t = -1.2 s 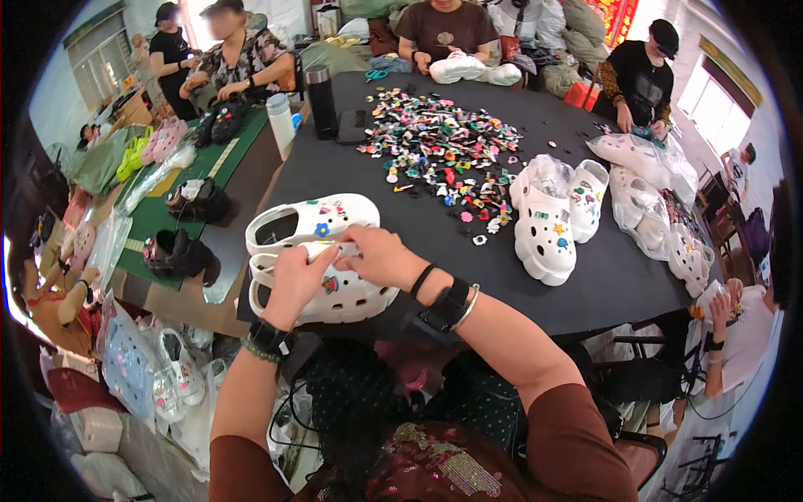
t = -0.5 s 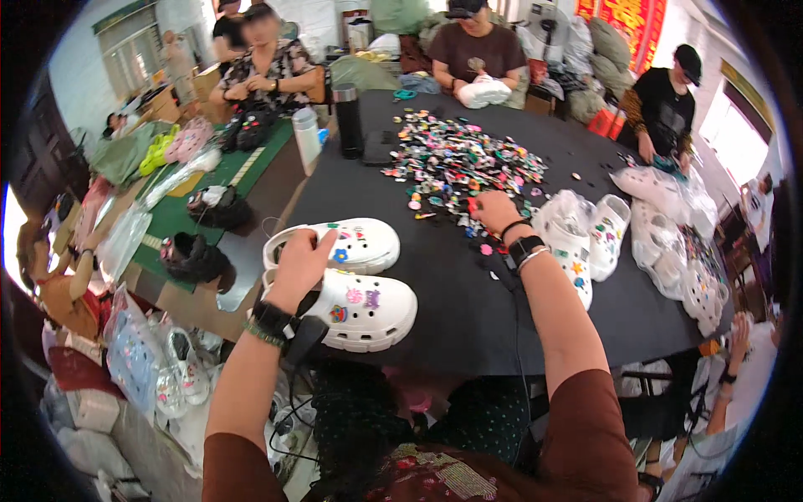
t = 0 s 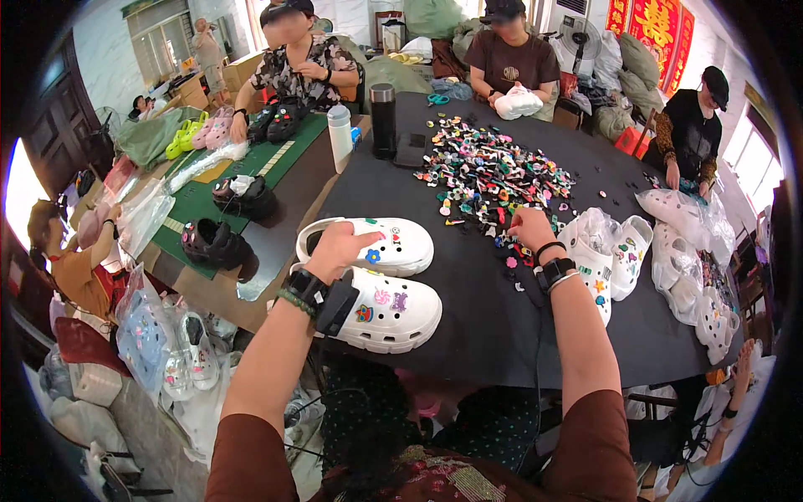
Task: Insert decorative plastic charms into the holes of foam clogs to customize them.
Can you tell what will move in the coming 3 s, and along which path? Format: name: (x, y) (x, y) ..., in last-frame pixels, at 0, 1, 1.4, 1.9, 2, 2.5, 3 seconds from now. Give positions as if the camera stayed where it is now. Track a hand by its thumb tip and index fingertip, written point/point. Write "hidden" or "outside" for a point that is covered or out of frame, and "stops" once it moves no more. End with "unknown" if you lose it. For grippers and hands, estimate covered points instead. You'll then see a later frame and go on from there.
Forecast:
white foam clog with blue flower charm: (373, 246) (362, 235) (355, 239) (357, 238) (356, 236) (368, 235) (372, 233)
small pink plastic charm: (512, 232) (383, 233) (383, 236) (384, 241) (384, 240) (383, 226) (383, 226)
left hand: (379, 236)/(376, 240) (377, 246)/(377, 241) (379, 249)/(380, 238) (380, 253)/(381, 241) (377, 250)/(379, 240) (368, 232)/(353, 243) (330, 283)/(326, 249)
right hand: (508, 234)/(515, 226) (397, 242)/(393, 238) (392, 248)/(388, 227) (394, 251)/(387, 216) (393, 249)/(388, 215) (462, 280)/(468, 262) (479, 321)/(484, 306)

